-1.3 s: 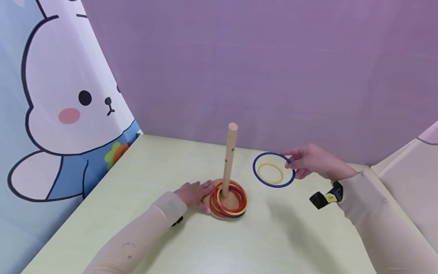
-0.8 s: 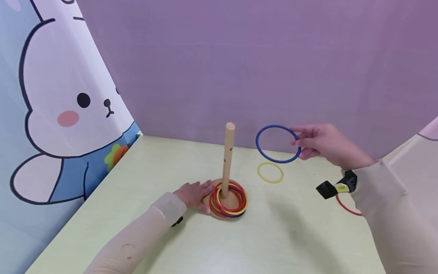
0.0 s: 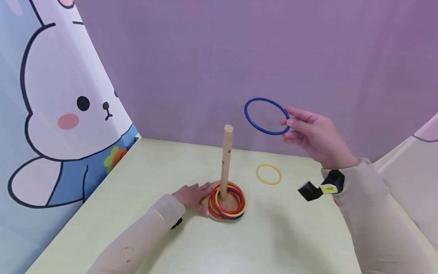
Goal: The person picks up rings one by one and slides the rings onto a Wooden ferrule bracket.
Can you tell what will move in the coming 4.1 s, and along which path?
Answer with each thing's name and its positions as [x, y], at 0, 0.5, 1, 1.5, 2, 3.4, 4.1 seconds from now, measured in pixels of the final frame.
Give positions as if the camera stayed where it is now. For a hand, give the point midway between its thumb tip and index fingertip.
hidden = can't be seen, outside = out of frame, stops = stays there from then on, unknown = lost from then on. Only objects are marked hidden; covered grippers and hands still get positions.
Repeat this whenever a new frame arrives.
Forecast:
blue plastic ring: [267, 116] [246, 122] [230, 128] [230, 133] [225, 143] [222, 174] [222, 187]
right hand: [285, 115] [263, 119] [248, 123] [247, 128] [240, 139] [233, 168] [229, 176]

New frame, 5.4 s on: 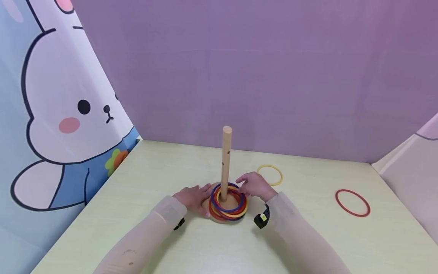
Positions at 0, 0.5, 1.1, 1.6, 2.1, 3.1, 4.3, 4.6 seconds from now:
yellow plastic ring: [270, 175] [270, 175] [270, 175] [268, 176] [266, 179] [268, 192] [268, 146] [266, 131]
right hand: [236, 188] [253, 178] [275, 178] [279, 180] [277, 182] [278, 188] [283, 143] [282, 131]

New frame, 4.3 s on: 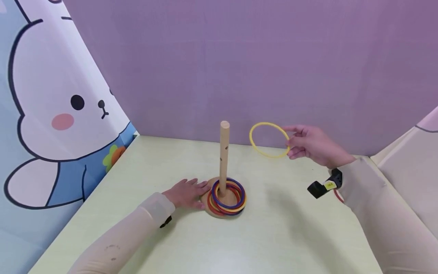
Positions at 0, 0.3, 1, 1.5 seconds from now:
yellow plastic ring: [270, 140] [267, 126] [253, 117] [236, 119]
right hand: [283, 136] [282, 124] [270, 115] [254, 117]

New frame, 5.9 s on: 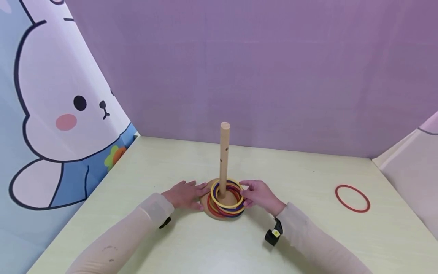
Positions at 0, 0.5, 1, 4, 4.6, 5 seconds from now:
red plastic ring: [352, 199] [352, 199] [352, 199] [352, 199] [336, 205] [332, 203]
right hand: [239, 189] [269, 186] [312, 189] [353, 206] [349, 204] [344, 205]

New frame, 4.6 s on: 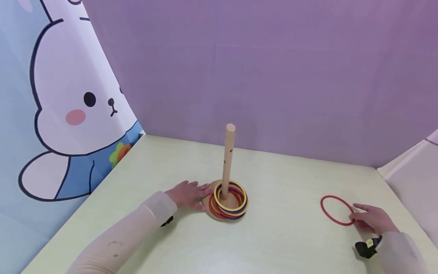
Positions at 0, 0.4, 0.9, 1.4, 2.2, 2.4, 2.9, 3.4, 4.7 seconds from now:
red plastic ring: [338, 210] [335, 208] [319, 206] [312, 210] [296, 187] [291, 181] [282, 163] [273, 154] [248, 123]
right hand: [352, 211] [347, 212] [331, 208] [319, 204] [306, 181] [302, 177] [294, 158] [290, 149] [267, 117]

